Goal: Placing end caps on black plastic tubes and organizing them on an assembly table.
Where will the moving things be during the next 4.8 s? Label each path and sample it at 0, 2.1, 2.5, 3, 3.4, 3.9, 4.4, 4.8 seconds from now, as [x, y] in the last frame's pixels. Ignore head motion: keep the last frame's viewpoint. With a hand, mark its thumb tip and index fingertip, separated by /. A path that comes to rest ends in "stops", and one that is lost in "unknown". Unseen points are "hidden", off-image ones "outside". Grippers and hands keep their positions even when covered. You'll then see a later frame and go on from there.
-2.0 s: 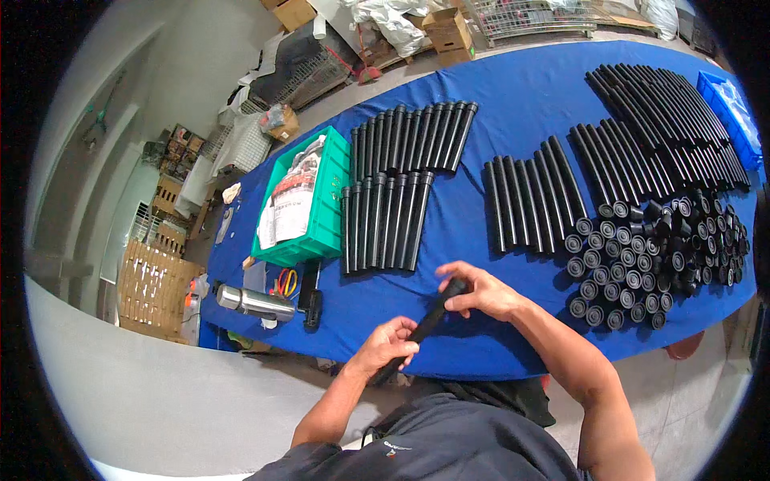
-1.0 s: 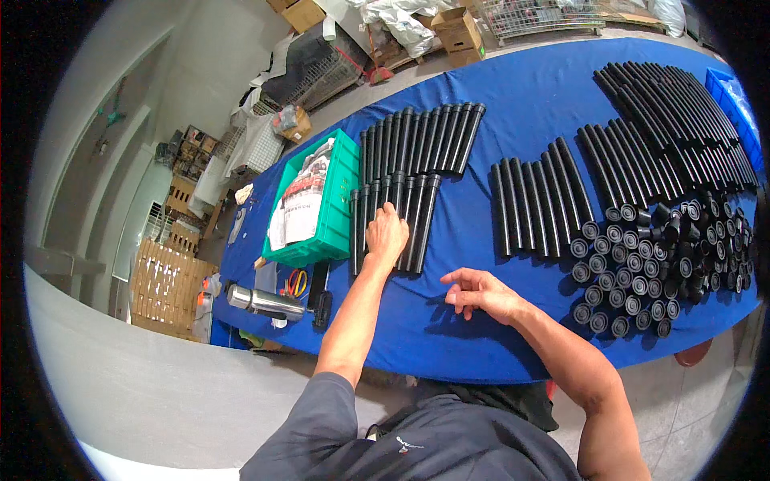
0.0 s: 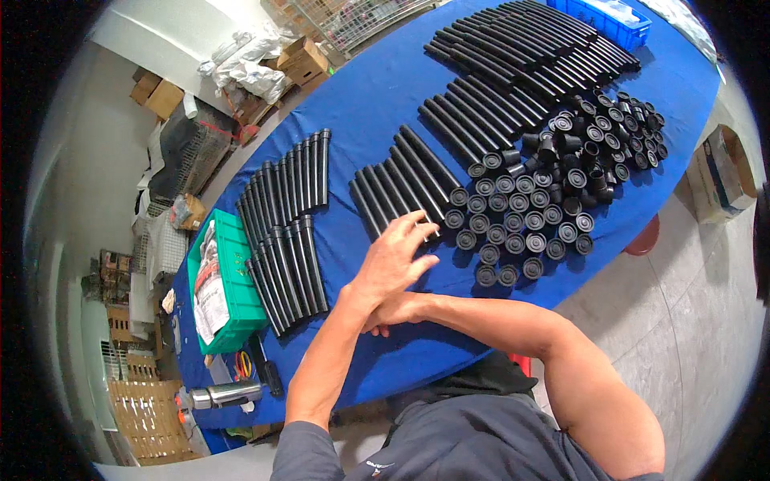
round black end cap: [466, 239] [354, 269] stops
round black end cap: [454, 219] [347, 260] stops
round black end cap: [458, 196] [458, 196] [458, 196] hidden hidden hidden [323, 228] [330, 234]
round black end cap: [476, 203] [476, 203] [476, 203] [473, 200] [471, 197] [468, 194] [337, 229] [356, 238]
left hand: [432, 258]/[432, 226] [370, 271]/[349, 246] [452, 220]/[466, 197] [465, 215]/[485, 195] [466, 214]/[484, 200] [459, 208]/[474, 184] [336, 238]/[338, 216] [350, 248]/[362, 225]
right hand: [360, 329]/[359, 327] [373, 352]/[376, 352] stops

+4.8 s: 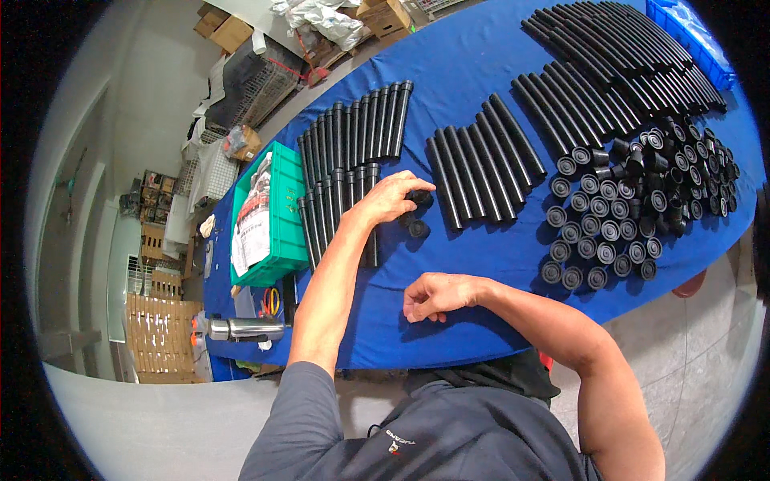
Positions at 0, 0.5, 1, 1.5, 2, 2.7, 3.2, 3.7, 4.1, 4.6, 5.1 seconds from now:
round black end cap: [407, 220] [407, 220] [407, 220] [407, 220] [407, 220] [407, 220] [407, 220] [410, 212] [423, 235] [439, 264] [439, 264]
round black end cap: [396, 188] [404, 198] [404, 198] [404, 198] [404, 198] [404, 198] [404, 198] [419, 203] [421, 209] [429, 228] [436, 247]
round black end cap: [422, 198] [423, 198] [423, 198] [423, 198] [423, 198] [423, 198] [423, 198] [423, 198] [437, 209] [451, 241] [455, 243]
round black end cap: [567, 166] [567, 166] [565, 162] [561, 159] [438, 238] [459, 239] stops
round black end cap: [561, 186] [561, 186] [560, 187] [564, 181] [450, 257] [460, 260] [466, 258] stops
left hand: [412, 207]/[430, 187] [522, 185]/[540, 166] [552, 196]/[576, 179] [556, 193]/[568, 175] [456, 271]/[455, 244] [467, 276]/[469, 240] [406, 206]/[399, 186] [424, 214]/[416, 192] [435, 210]/[434, 198] [445, 237]/[446, 229] [421, 229]/[422, 224]
right hand: [411, 320]/[412, 320] [409, 319]/[412, 318] [412, 320]/[418, 320] [415, 317]/[423, 318] [440, 358]/[441, 354] [439, 355]/[431, 353] [431, 354]/[426, 350] stops

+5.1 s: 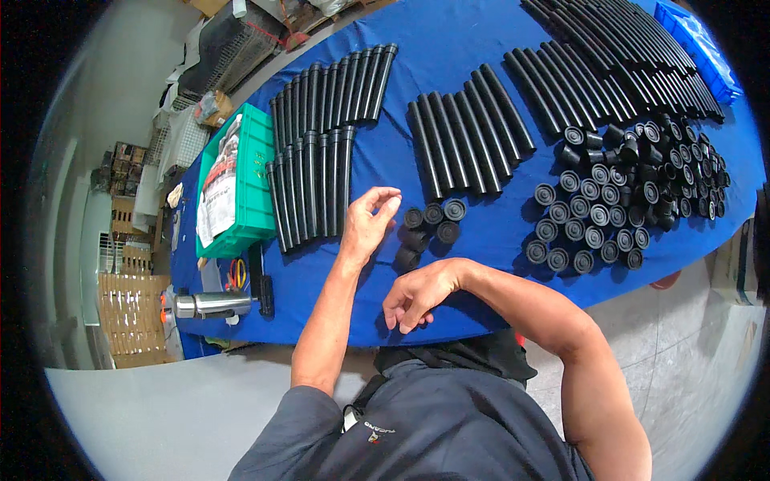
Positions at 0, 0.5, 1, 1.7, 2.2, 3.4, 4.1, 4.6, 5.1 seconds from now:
black plastic tube: [426, 150] [426, 150] [426, 150] [426, 150] [426, 150] [399, 149] [352, 292] stops
round black end cap: [405, 259] [408, 259] [411, 259] [398, 258] [398, 258] [398, 258] [398, 258] [425, 273] [452, 286]
left hand: [397, 198]/[398, 193] [421, 246]/[403, 229] [407, 249]/[403, 238] [406, 229]/[398, 211] [469, 219]/[464, 204] [407, 155]/[380, 122] [358, 299]/[357, 281] [359, 304]/[352, 287] [357, 305]/[351, 285]
right hand: [406, 334]/[397, 329] [408, 336]/[401, 333] [407, 338]/[401, 334] [405, 338]/[400, 333] [405, 337]/[400, 331] [405, 336]/[400, 331] [429, 335]/[430, 323] [411, 259]/[398, 243] [455, 297]/[450, 272]

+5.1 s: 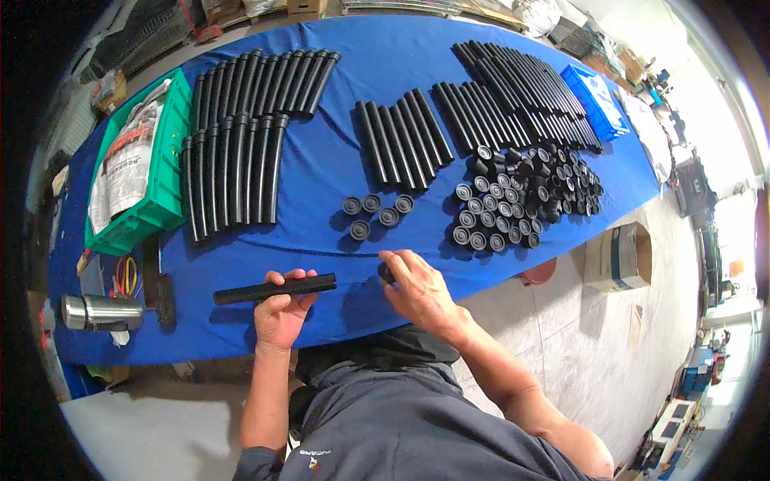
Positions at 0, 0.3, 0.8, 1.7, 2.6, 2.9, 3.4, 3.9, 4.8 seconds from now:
black plastic tube: [276, 289] [316, 274] [314, 270] [343, 335] [301, 291] [324, 321] [326, 321] [313, 278] [315, 277]
round black end cap: [387, 272] [407, 270] [392, 271] [412, 257] [412, 257] [412, 257] [412, 257] [409, 258] [398, 275]
left hand: [287, 301]/[279, 278] [328, 283]/[328, 256] [312, 274]/[318, 252] [303, 341]/[342, 317] [306, 305]/[307, 284] [282, 320]/[302, 306] [292, 337]/[314, 317] [334, 280]/[338, 260] [347, 281]/[347, 264]
right hand: [389, 283]/[385, 258] [406, 280]/[404, 251] [386, 284]/[387, 256] [342, 366]/[325, 315] [348, 343]/[349, 298] [350, 339]/[343, 305] [343, 334]/[339, 305] [404, 276]/[414, 240] [393, 286]/[390, 266]

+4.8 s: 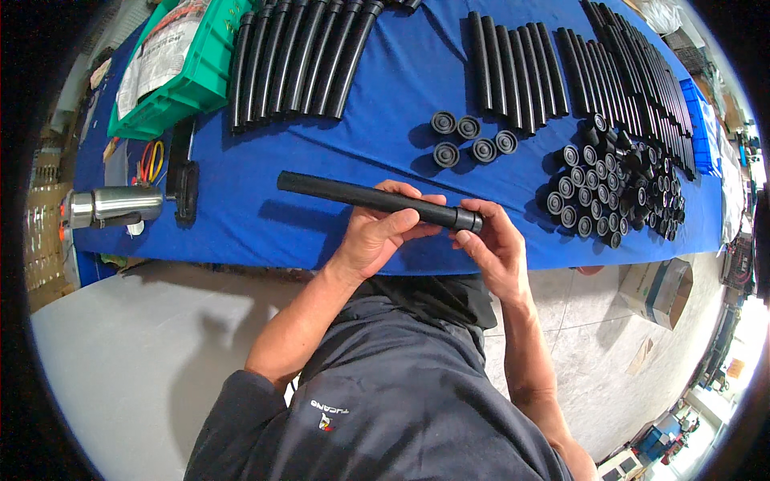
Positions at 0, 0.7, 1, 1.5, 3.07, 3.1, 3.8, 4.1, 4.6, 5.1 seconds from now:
black plastic tube: [373, 198] [370, 196] [377, 196] [378, 202] [376, 206] [377, 206] [381, 206] [381, 205] [384, 201] [390, 202]
round black end cap: [469, 221] [464, 221] [466, 231] [463, 236] [451, 246] [451, 246] [451, 250] [450, 248] [450, 251] [461, 250]
left hand: [410, 212]/[415, 191] [410, 210]/[414, 191] [414, 216]/[420, 192] [367, 201]/[376, 183] [377, 209]/[378, 188] [376, 210]/[377, 187] [378, 208]/[383, 188] [374, 203]/[381, 186] [382, 200]/[393, 186] [390, 204]/[395, 190]
right hand: [461, 234]/[463, 208] [452, 233]/[460, 207] [440, 237]/[451, 208] [439, 241]/[450, 216] [427, 248]/[433, 224] [425, 248]/[432, 224] [423, 252]/[429, 228] [421, 257]/[423, 233] [432, 247]/[445, 223] [436, 251]/[434, 239]

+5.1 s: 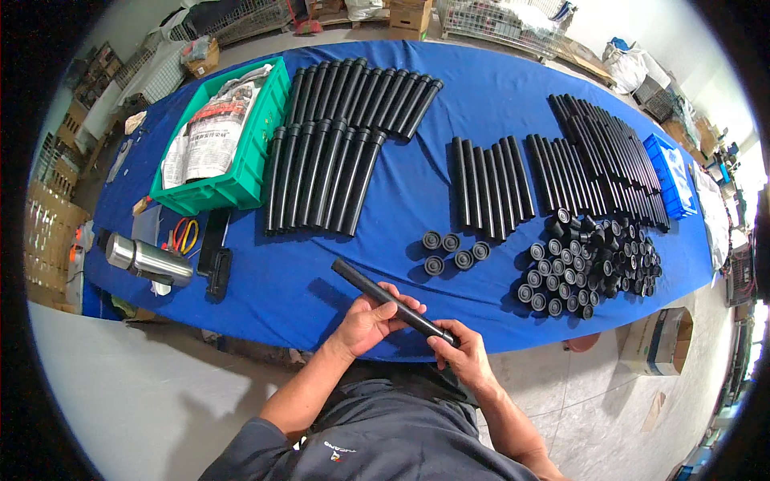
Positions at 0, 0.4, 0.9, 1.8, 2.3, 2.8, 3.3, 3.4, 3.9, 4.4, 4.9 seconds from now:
right hand: [429, 341]/[427, 331] [429, 336]/[438, 317] [430, 342]/[437, 322] [432, 343]/[432, 327] [432, 337]/[443, 317] [434, 339]/[440, 321] [432, 340]/[439, 322] [434, 341]/[437, 329] [438, 336]/[446, 314] [434, 338]/[445, 318] [442, 332]/[441, 322]

